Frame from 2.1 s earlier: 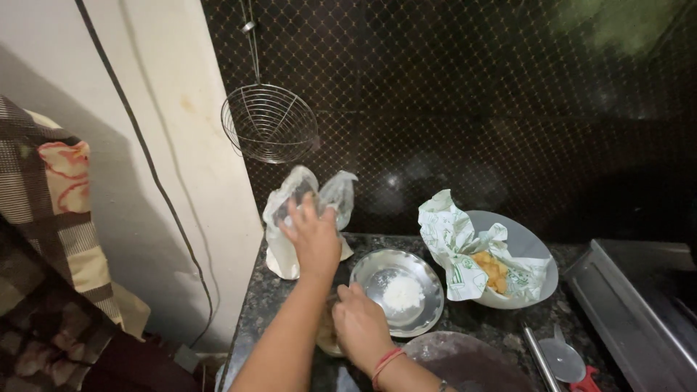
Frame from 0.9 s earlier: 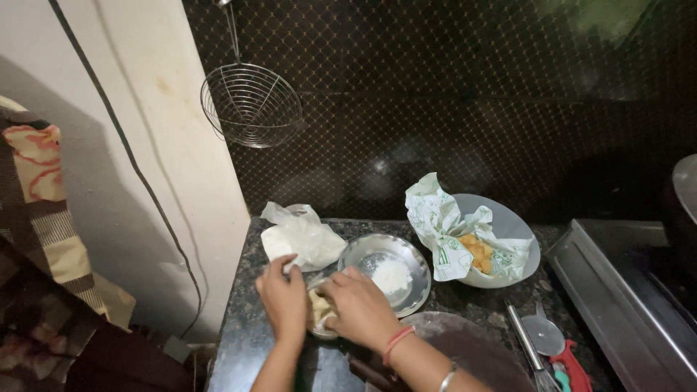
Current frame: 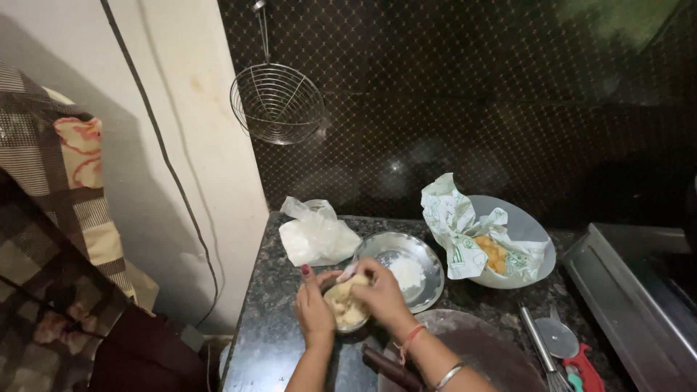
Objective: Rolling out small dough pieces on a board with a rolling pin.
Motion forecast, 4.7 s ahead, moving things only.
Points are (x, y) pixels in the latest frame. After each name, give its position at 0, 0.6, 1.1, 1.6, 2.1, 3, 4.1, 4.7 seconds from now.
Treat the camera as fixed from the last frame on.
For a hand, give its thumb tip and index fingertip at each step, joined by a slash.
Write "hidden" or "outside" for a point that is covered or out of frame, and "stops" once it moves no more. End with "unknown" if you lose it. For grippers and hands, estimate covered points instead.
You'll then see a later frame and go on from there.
small clear plastic tub: (345, 310) (344, 316) (350, 322) (386, 362) stops
main lump of pale dough: (346, 301) (341, 306) (364, 288) (443, 329) (470, 349) (517, 361) (475, 358) (464, 354)
left hand: (303, 268)/(337, 275) (307, 267)/(338, 276) (314, 265)/(341, 276) (425, 336)/(426, 285) (444, 363)/(450, 308) (441, 322)/(449, 306) (438, 331)/(425, 305) (473, 388)/(449, 338)
right hand: (349, 294)/(355, 282) (346, 305)/(339, 293) (384, 277)/(382, 266) (453, 310)/(450, 294) (467, 381)/(483, 330) (521, 356)/(491, 321) (504, 331)/(493, 342) outside/(490, 368)

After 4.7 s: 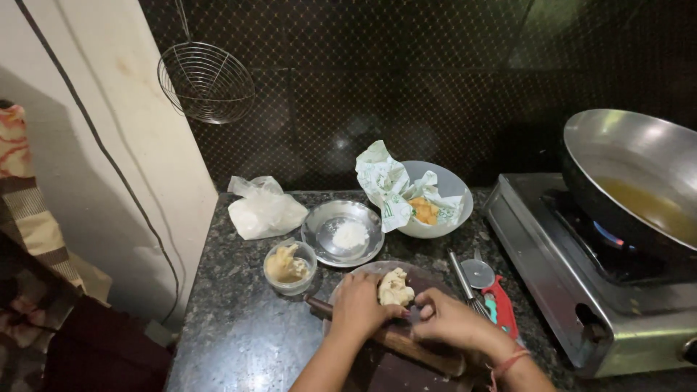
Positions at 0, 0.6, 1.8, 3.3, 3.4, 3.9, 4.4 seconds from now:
main lump of pale dough: (395, 289) (395, 289) (392, 301) (408, 293) (408, 293) (387, 287) (409, 297)
left hand: (400, 312)/(380, 277) (309, 254)/(298, 236) (406, 279)/(408, 304) (357, 248)/(364, 269) (351, 243)/(364, 276) (352, 238)/(409, 268) (332, 245)/(362, 266)
right hand: (416, 322)/(420, 299) (392, 314)/(413, 269) (407, 303)/(393, 280) (429, 268)/(418, 260) (415, 268)/(403, 260) (392, 300)/(375, 265) (418, 289)/(409, 262)

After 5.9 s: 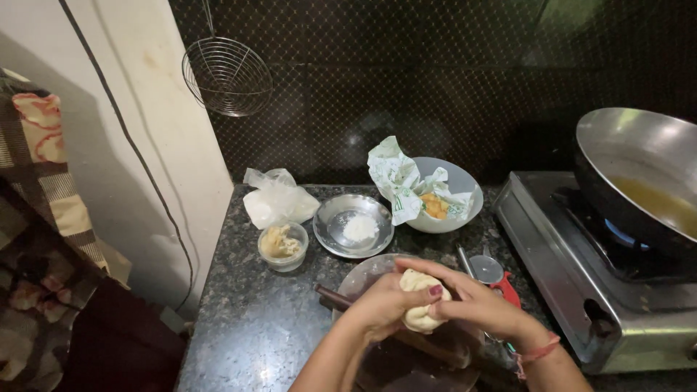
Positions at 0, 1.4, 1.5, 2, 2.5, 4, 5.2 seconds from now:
main lump of pale dough: (423, 301) (381, 266) (342, 245) (360, 266) (351, 268) (410, 277) (407, 282)
small whitish piece of dough: hidden (414, 264) (424, 262) (318, 226) (297, 240) stops
left hand: (436, 290)/(440, 291) (393, 239)/(394, 256) (354, 229)/(358, 237) (342, 249)/(358, 249) (348, 255)/(351, 244) (383, 238)/(389, 259) (383, 238)/(393, 260)
right hand: (437, 311)/(404, 263) (398, 271)/(399, 258) (411, 263)/(411, 252) (322, 214)/(320, 211) (349, 227)/(346, 221) (405, 282)/(414, 269) (419, 284)/(402, 264)

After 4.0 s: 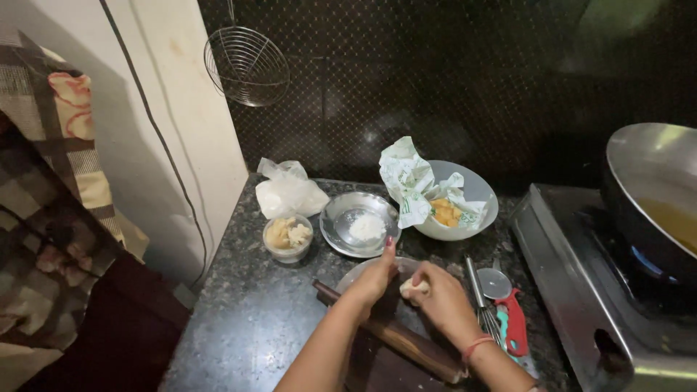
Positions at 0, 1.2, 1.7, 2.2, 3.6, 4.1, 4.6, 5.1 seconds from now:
main lump of pale dough: (413, 289) (408, 294) (417, 286) (410, 281) (414, 297) (407, 292) (418, 293) (412, 269)
left hand: (389, 244)/(395, 265) (388, 244)/(398, 268) (391, 243)/(396, 265) (392, 244)/(408, 266) (391, 240)/(402, 265) (390, 240)/(401, 266) (393, 240)/(400, 264) (394, 234)/(415, 264)
right hand: (407, 294)/(418, 281) (420, 298)/(405, 274) (406, 293)/(416, 280) (414, 278)/(405, 266) (414, 304)/(410, 286) (406, 284)/(395, 280) (424, 295)/(416, 280) (412, 279)/(412, 259)

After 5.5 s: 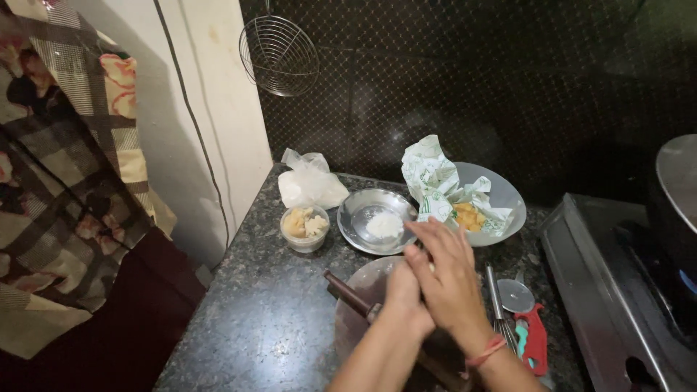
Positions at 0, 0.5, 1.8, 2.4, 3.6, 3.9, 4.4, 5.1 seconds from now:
main lump of pale dough: hidden hidden (442, 284) (430, 303) hidden hidden (456, 291) (449, 299)
left hand: (403, 242)/(435, 240) (441, 227)/(479, 224) (373, 214)/(449, 231) (424, 227)/(458, 262) (427, 240)/(480, 237) (399, 237)/(470, 225) (411, 227)/(488, 230) (422, 220)/(490, 243)
right hand: (410, 250)/(409, 224) (442, 261)/(431, 205) (444, 282)/(434, 272) (424, 299)/(420, 277) (409, 240)/(411, 212) (373, 303)/(361, 230) (440, 306)/(403, 208) (574, 244)/(461, 179)

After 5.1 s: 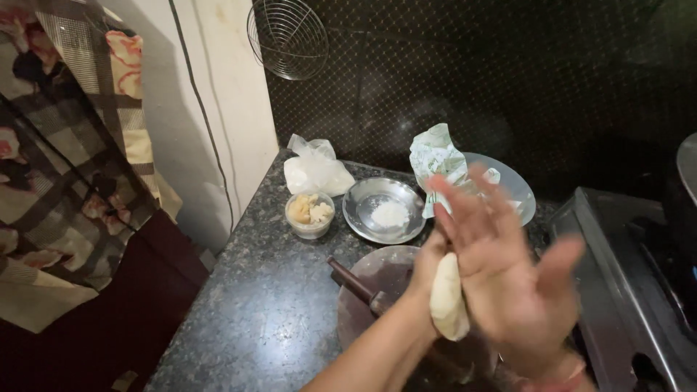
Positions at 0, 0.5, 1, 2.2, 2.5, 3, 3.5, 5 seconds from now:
main lump of pale dough: (449, 296) (461, 278) (442, 276) (421, 249) (398, 216) (375, 216) (383, 214) (417, 309)
left hand: (424, 216)/(492, 241) (386, 211)/(450, 237) (391, 214)/(442, 229) (362, 215)/(397, 219) (378, 250)/(375, 249) (378, 265)/(372, 267) (377, 264)/(370, 265) (381, 277)/(367, 289)
right hand: (580, 243)/(464, 174) (461, 268)/(454, 257) (446, 268)/(437, 256) (421, 250)/(414, 248) (406, 223)/(406, 218) (394, 223)/(391, 207) (392, 220)/(393, 202) (448, 285)/(459, 274)

